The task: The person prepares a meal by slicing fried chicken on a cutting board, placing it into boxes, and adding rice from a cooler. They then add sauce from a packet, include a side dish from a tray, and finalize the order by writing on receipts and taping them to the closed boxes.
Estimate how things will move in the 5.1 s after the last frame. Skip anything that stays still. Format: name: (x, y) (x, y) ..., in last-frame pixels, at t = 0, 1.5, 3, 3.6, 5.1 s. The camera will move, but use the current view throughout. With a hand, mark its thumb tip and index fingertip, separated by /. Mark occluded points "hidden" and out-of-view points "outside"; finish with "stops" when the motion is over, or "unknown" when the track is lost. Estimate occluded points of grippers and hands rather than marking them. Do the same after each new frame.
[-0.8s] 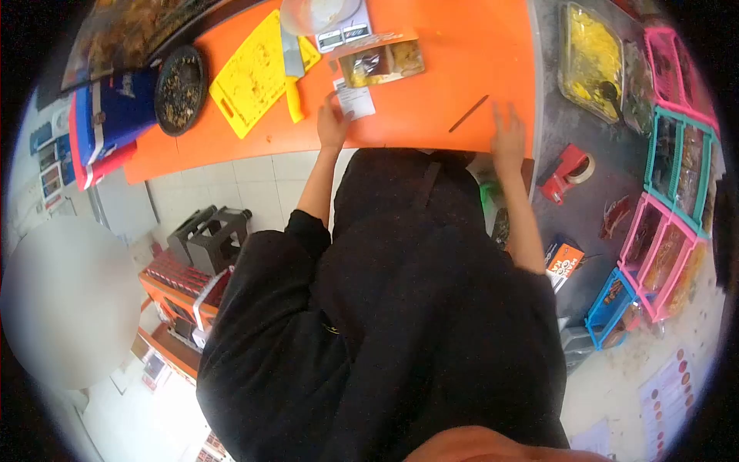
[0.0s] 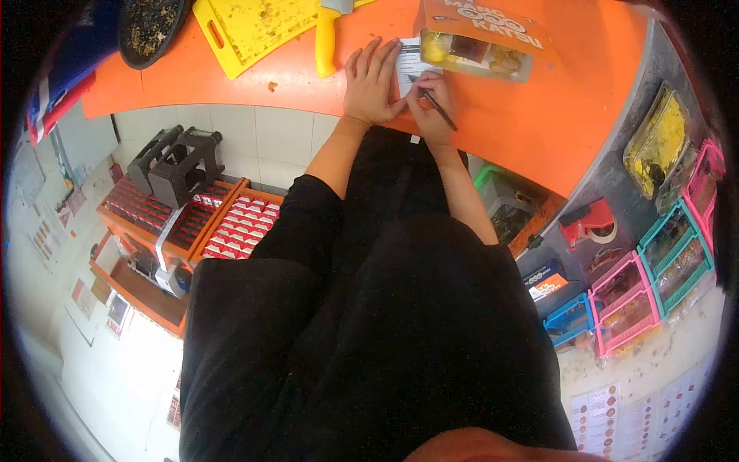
orange printed takeaway box: (479, 44) (484, 45) (528, 85) (531, 87) (538, 99)
white paper receipt: (416, 65) (422, 75) (422, 75) (422, 75) (524, 143)
black pen: (435, 105) (523, 129) stops
left hand: (412, 93)/(398, 43) (428, 2)/outside (512, 96)/(533, 58) (501, 93)/(530, 53) (559, 200)/(567, 174)
right hand: (409, 87)/(420, 82) (548, 48)/(539, 23) (575, 245)/(577, 235) (517, 99)/(497, 102) (562, 230)/(561, 226)

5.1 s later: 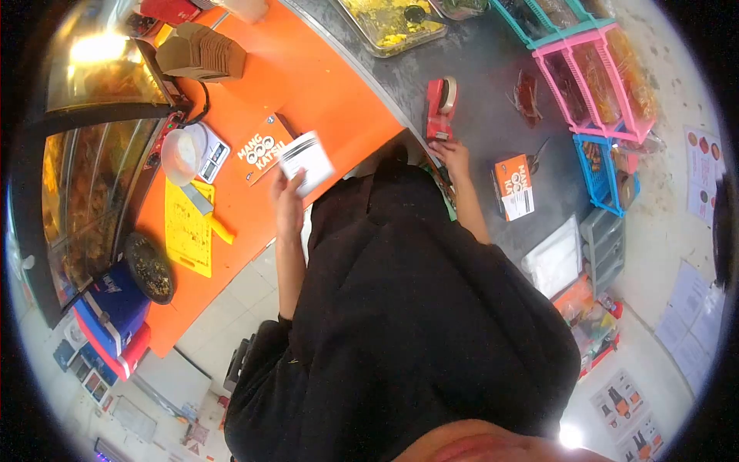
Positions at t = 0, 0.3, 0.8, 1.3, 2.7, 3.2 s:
white paper receipt: (306, 163) (403, 145) (404, 150) (377, 143) (296, 132) (276, 131)
left hand: (300, 168)/(294, 153) (405, 148)/(402, 123) (413, 154)/(404, 116) (381, 149)/(387, 128) (265, 115)/(261, 109) (277, 157)/(258, 117)
right hand: (435, 144)/(433, 143) (438, 128)/(427, 123) (471, 121)/(457, 116) (441, 126)/(431, 127) (288, 150)/(295, 157) (346, 185)/(355, 187)

